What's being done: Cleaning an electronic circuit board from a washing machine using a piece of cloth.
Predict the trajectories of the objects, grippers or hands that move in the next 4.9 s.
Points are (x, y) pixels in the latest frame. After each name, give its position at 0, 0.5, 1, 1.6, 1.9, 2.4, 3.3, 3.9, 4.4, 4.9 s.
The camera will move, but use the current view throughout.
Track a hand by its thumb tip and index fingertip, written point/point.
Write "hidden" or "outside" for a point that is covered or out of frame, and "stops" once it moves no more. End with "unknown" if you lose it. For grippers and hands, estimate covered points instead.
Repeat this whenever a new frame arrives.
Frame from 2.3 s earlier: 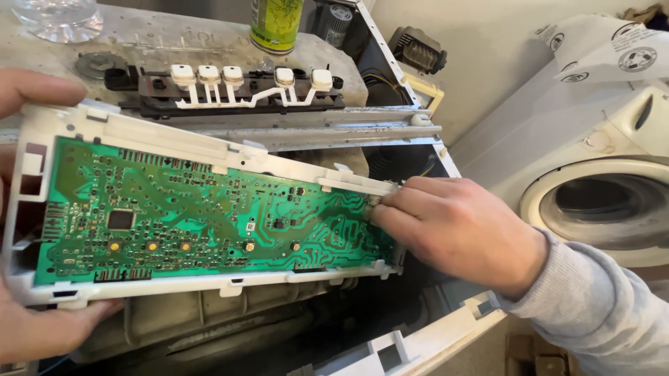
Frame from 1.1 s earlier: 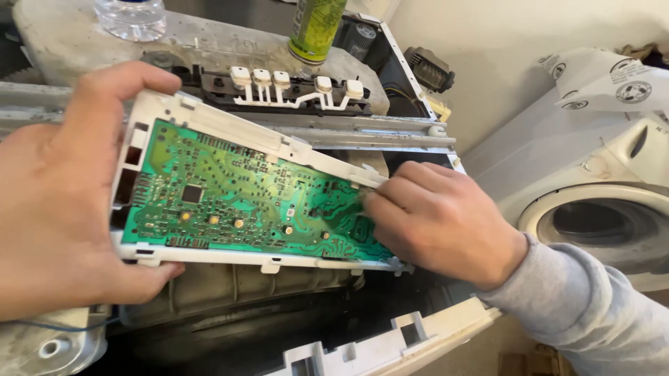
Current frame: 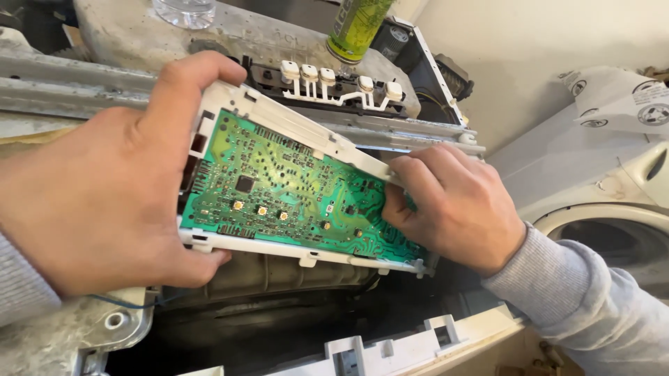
small dirty cloth: (401, 188) (428, 174) (413, 180) (386, 194) (386, 192) (390, 194) (386, 188) (389, 189) (386, 190) (436, 162)
left hand: (232, 245)/(233, 66) (234, 244)/(237, 68) (232, 239)/(228, 55) (237, 239)/(233, 62) (239, 238)/(232, 57) (215, 242)/(221, 65) (211, 249)/(221, 68) (210, 248)/(222, 69) (212, 249)/(219, 65) (211, 240)/(218, 67)
right hand: (395, 185)/(395, 168) (434, 194)/(406, 155) (435, 186)/(421, 160) (416, 209)/(396, 184) (405, 211)/(394, 188) (401, 209)/(404, 198) (401, 206)/(395, 192) (405, 208)/(398, 195) (404, 207)/(395, 195) (449, 169)/(457, 160)

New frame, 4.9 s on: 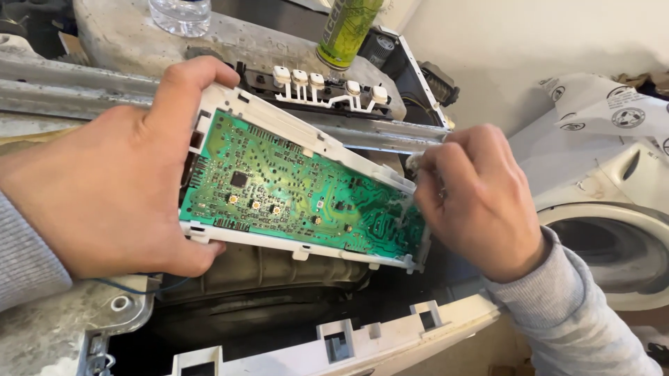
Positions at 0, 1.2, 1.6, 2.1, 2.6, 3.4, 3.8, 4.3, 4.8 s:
green circuit board in white housing: (296, 191) (300, 193) (300, 195) (300, 196) (305, 193) (283, 202) stops
small dirty cloth: (416, 164) (407, 166) (406, 166) (408, 169) (397, 134) (335, 161) (395, 131) (337, 166) (344, 94)
left hand: (208, 238)/(215, 78) (229, 243)/(232, 75) (232, 242)/(235, 77) (230, 240)/(234, 81) (230, 238)/(240, 79) (220, 253)/(237, 70) (217, 260)/(235, 71) stops
right hand: (428, 170)/(435, 162) (388, 181)/(382, 173) (385, 183)/(389, 177) (386, 184)/(388, 182) (370, 156)/(360, 126) (321, 164)/(322, 139) (405, 152)/(400, 103) (316, 166)/(324, 146) (344, 134)/(345, 116)

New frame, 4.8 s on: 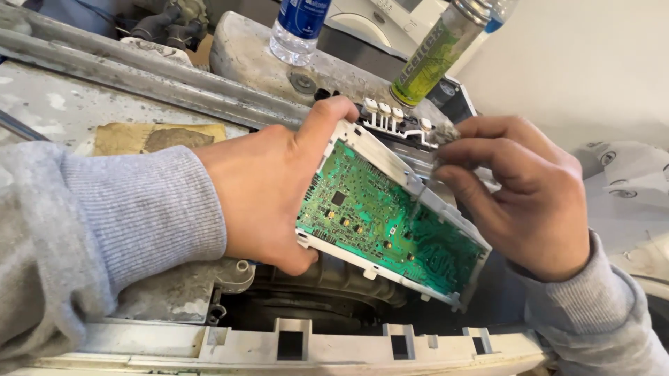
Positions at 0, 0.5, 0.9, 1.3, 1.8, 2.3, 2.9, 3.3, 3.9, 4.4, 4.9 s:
small dirty cloth: (446, 136) (433, 190) (379, 174) (382, 173) (384, 177) (385, 180) (384, 181) (397, 186) (391, 185) (431, 189) (455, 171)
left hand: (316, 259)/(345, 100) (316, 254)/(342, 97) (315, 253)/(337, 95) (315, 252)/(333, 94) (313, 259)/(330, 96) (307, 254)/(326, 95) (308, 257)/(329, 97) (306, 256)/(329, 98) (306, 252)/(330, 97) (304, 255)/(339, 101) (316, 258)/(372, 116)
right hand: (439, 168)/(444, 154) (424, 211)/(392, 181) (410, 204)/(385, 178) (402, 198)/(393, 178) (402, 195)/(390, 174) (406, 198)/(392, 176) (403, 195)/(392, 176) (412, 199)/(409, 185) (404, 200)/(398, 187) (448, 178)/(453, 173) (467, 160)/(465, 149)

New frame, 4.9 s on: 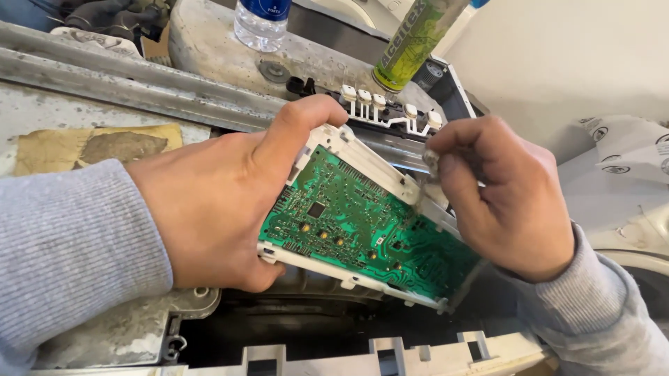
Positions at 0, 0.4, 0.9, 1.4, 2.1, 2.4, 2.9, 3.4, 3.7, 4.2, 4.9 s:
green circuit board in white housing: (363, 226) (364, 225) (362, 223) (367, 229) stops
small dirty cloth: (435, 167) (452, 173) (378, 193) (492, 146) (440, 169) hidden hidden hidden hidden hidden (445, 173)
left hand: (286, 271)/(341, 111) (281, 267)/(344, 111) (280, 264)/(339, 108) (279, 267)/(346, 119) (274, 276)/(353, 131) (276, 271)/(349, 127) (278, 276)/(352, 128) (281, 276)/(355, 127) (281, 273)/(354, 126) (286, 274)/(348, 127) (286, 279)/(342, 128)
right hand: (448, 155)/(445, 143) (443, 171)/(450, 154) (414, 229)/(384, 193) (447, 134)/(470, 149) (408, 176)/(386, 179) (417, 167)/(387, 182) (423, 175)/(385, 180) (421, 168)/(378, 183) (422, 174)/(384, 185) (417, 177)/(393, 181) (417, 200)/(402, 192)

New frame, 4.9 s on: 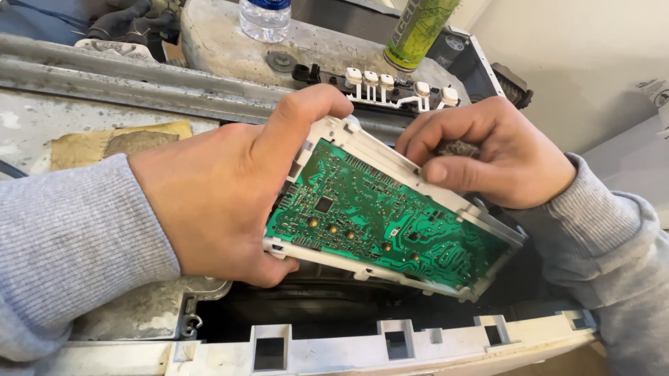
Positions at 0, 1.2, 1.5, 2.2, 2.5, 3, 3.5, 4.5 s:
green circuit board in white housing: (377, 217) (372, 210) (365, 208) stops
small dirty cloth: (458, 150) (465, 162) (373, 221) (400, 191) (378, 222) (367, 226) (358, 212) (350, 196)
left hand: (293, 264)/(342, 109) (303, 250)/(343, 92) (293, 250)/(340, 87) (301, 250)/(330, 89) (304, 251)/(338, 89) (306, 249)/(339, 89) (303, 250)/(335, 88) (300, 251)/(333, 87)
right hand: (428, 182)/(413, 174) (455, 166)/(468, 142) (405, 246)/(386, 224) (420, 200)/(413, 189) (403, 244)/(386, 228) (392, 239)/(381, 225) (384, 227)/(374, 211) (375, 213)/(373, 197)

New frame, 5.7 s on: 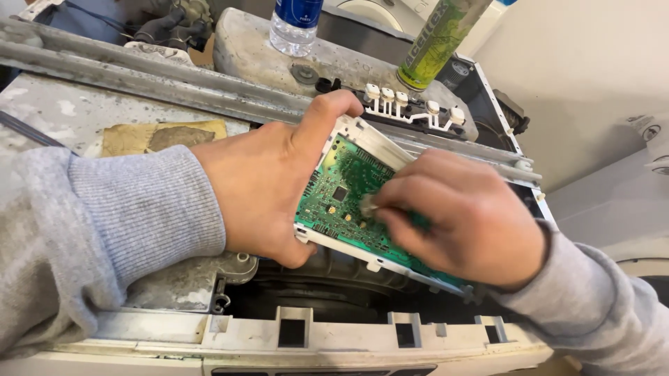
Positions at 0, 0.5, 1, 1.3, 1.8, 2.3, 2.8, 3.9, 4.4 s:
small dirty cloth: (369, 205) (357, 203) (367, 206) (350, 201) (347, 205) (412, 173) (385, 181) (361, 200) (376, 184)
left hand: (317, 247)/(356, 101) (314, 251)/(351, 101) (312, 254)/(352, 101) (307, 253)/(350, 104) (309, 257)/(349, 99) stops
right hand: (387, 213)/(387, 199) (374, 221)/(376, 206) (382, 221)/(387, 209) (370, 219)/(369, 198) (360, 223)/(359, 206) (429, 158)/(436, 162) (398, 182)/(401, 177) (386, 207)/(385, 193) (393, 185)/(399, 183)

